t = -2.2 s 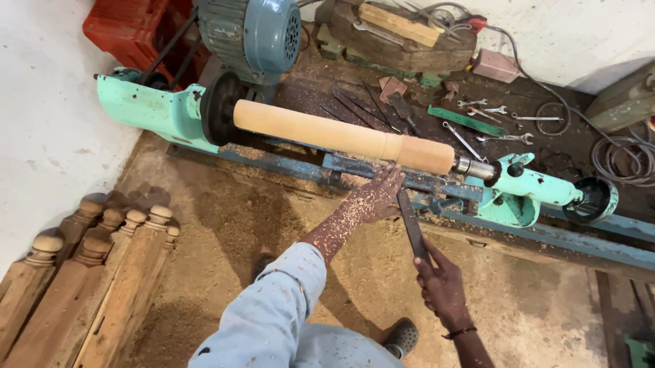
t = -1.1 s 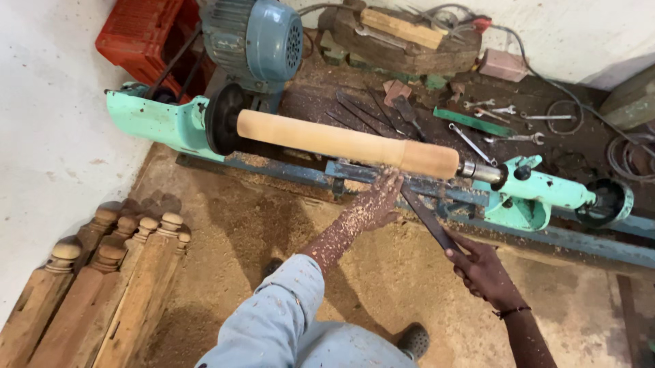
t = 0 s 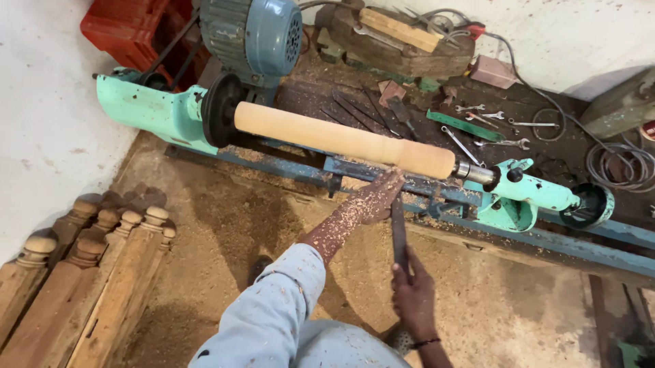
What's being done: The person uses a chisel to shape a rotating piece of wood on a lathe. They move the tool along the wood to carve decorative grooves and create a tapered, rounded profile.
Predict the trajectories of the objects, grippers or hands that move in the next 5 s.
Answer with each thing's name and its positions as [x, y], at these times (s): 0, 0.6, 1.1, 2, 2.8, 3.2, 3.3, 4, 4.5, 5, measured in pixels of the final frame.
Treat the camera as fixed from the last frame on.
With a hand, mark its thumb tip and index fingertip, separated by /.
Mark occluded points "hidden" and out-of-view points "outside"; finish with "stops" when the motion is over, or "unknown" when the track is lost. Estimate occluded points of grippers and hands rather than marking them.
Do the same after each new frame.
long flat dark metal chisel: [399, 231] [427, 222] [427, 223] [401, 235] [423, 227] [402, 233] [402, 232] [419, 222] [418, 240] [425, 240]
left hand: [389, 211]/[400, 177] [398, 211]/[402, 174] [401, 214]/[405, 177] [394, 219]/[403, 181] [396, 219]/[401, 180] [395, 219]/[403, 182] [396, 219]/[401, 181] [395, 218]/[394, 178] [402, 227]/[407, 186] [413, 227]/[423, 190]
right hand: [394, 268]/[408, 246] [442, 252]/[444, 231] [444, 261]/[447, 239] [396, 272]/[408, 251] [437, 265]/[439, 242] [398, 273]/[409, 253] [399, 272]/[411, 251] [435, 254]/[434, 233] [424, 280]/[430, 255] [427, 282]/[436, 264]

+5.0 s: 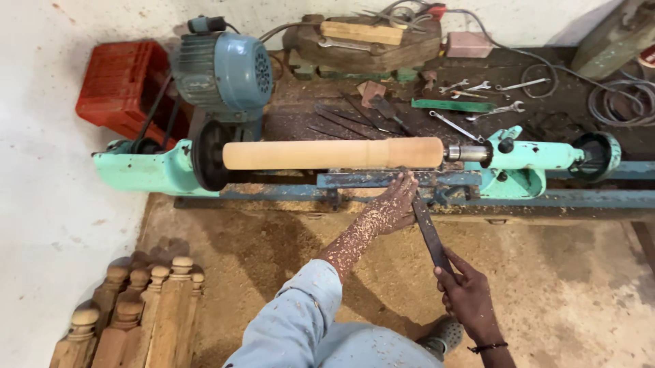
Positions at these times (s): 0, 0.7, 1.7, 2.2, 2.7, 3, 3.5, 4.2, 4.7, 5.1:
long flat dark metal chisel: [428, 229] [440, 234] [454, 240] [453, 240] [452, 240] [452, 238] [468, 240] [478, 236] [463, 240] [452, 240]
left hand: [414, 218]/[414, 179] [425, 219]/[430, 180] [435, 222]/[447, 186] [436, 220]/[452, 185] [436, 218]/[453, 186] [437, 217]/[455, 183] [447, 222]/[455, 186] [454, 227]/[450, 189] [444, 223]/[449, 187] [435, 221]/[451, 187]
right hand: [437, 272]/[443, 251] [446, 272]/[455, 254] [458, 278]/[470, 261] [455, 278]/[468, 260] [450, 277]/[464, 260] [451, 273]/[465, 257] [477, 275]/[483, 255] [497, 272]/[497, 252] [470, 277]/[478, 257] [453, 277]/[465, 259]

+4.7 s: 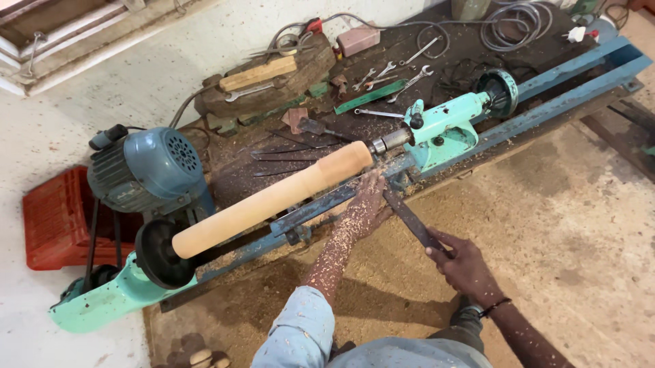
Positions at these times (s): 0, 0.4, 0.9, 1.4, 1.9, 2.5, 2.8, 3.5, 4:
long flat dark metal chisel: [410, 219] [401, 224] [392, 227] [387, 229] [409, 229] [422, 217] [409, 221] [418, 211] [425, 201]
left hand: [391, 209]/[380, 176] [384, 212]/[381, 176] [374, 211]/[380, 178] [368, 206]/[379, 176] [395, 215]/[383, 178] [396, 214]/[385, 176] [393, 213]/[383, 176] [395, 210]/[383, 174] [394, 208]/[383, 172]
right hand: [427, 251]/[428, 229] [412, 260]/[417, 236] [397, 264]/[405, 239] [386, 265]/[397, 236] [422, 263]/[424, 235] [443, 246]/[437, 221] [425, 254]/[426, 230] [440, 241]/[435, 217] [450, 224]/[441, 203]

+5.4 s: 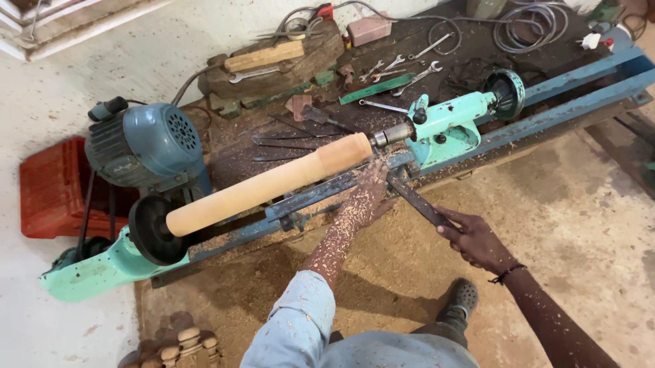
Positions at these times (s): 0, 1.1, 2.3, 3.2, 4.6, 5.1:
long flat dark metal chisel: [416, 201] [400, 215] [421, 199] [424, 183] [423, 180] [401, 203]
right hand: [439, 231]/[435, 209] [407, 246]/[412, 225] [441, 225]/[438, 205] [454, 205]/[447, 187] [454, 196]/[444, 179] [421, 234]/[419, 212]

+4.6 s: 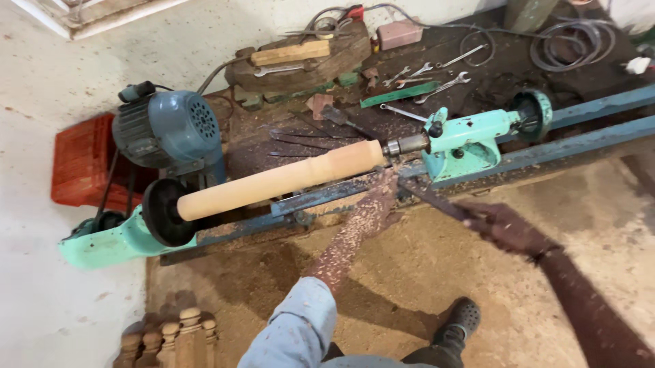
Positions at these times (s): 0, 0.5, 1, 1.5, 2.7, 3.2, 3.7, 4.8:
long flat dark metal chisel: [435, 200] [408, 222] [402, 229] [395, 232] [404, 224] [413, 220] [400, 229] [408, 226]
left hand: [400, 216]/[393, 174] [389, 222]/[382, 180] [389, 221]/[380, 179] [386, 222]/[381, 179] [388, 216]/[381, 178] stops
right hand: [465, 222]/[456, 202] [424, 258]/[426, 234] [409, 264]/[415, 240] [395, 270]/[406, 246] [412, 264]/[416, 237] [426, 252]/[429, 226] [403, 266]/[410, 240] [417, 261]/[420, 233]

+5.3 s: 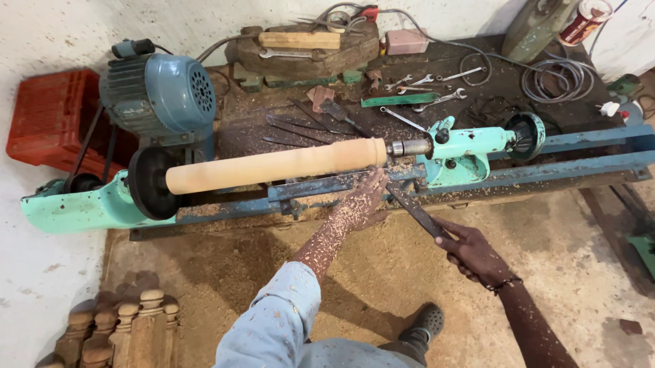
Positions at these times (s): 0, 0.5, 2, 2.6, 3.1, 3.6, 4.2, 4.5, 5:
long flat dark metal chisel: [418, 213] [403, 223] [398, 237] [421, 242] [431, 207] [423, 199] [430, 194] [425, 192] [419, 197]
left hand: [389, 212]/[384, 174] [384, 214]/[384, 175] [384, 230]/[393, 186] [406, 227]/[418, 187] [416, 205]/[415, 168] [410, 195]/[413, 166] [417, 191]/[418, 166] [414, 192]/[413, 172] [408, 198]/[408, 168]
right hand: [437, 241]/[434, 218] [412, 256]/[416, 234] [400, 277]/[409, 252] [429, 266]/[430, 232] [447, 212]/[432, 200] [438, 209]/[421, 204] [443, 203]/[434, 209] [441, 204]/[426, 195] [433, 208]/[419, 204]

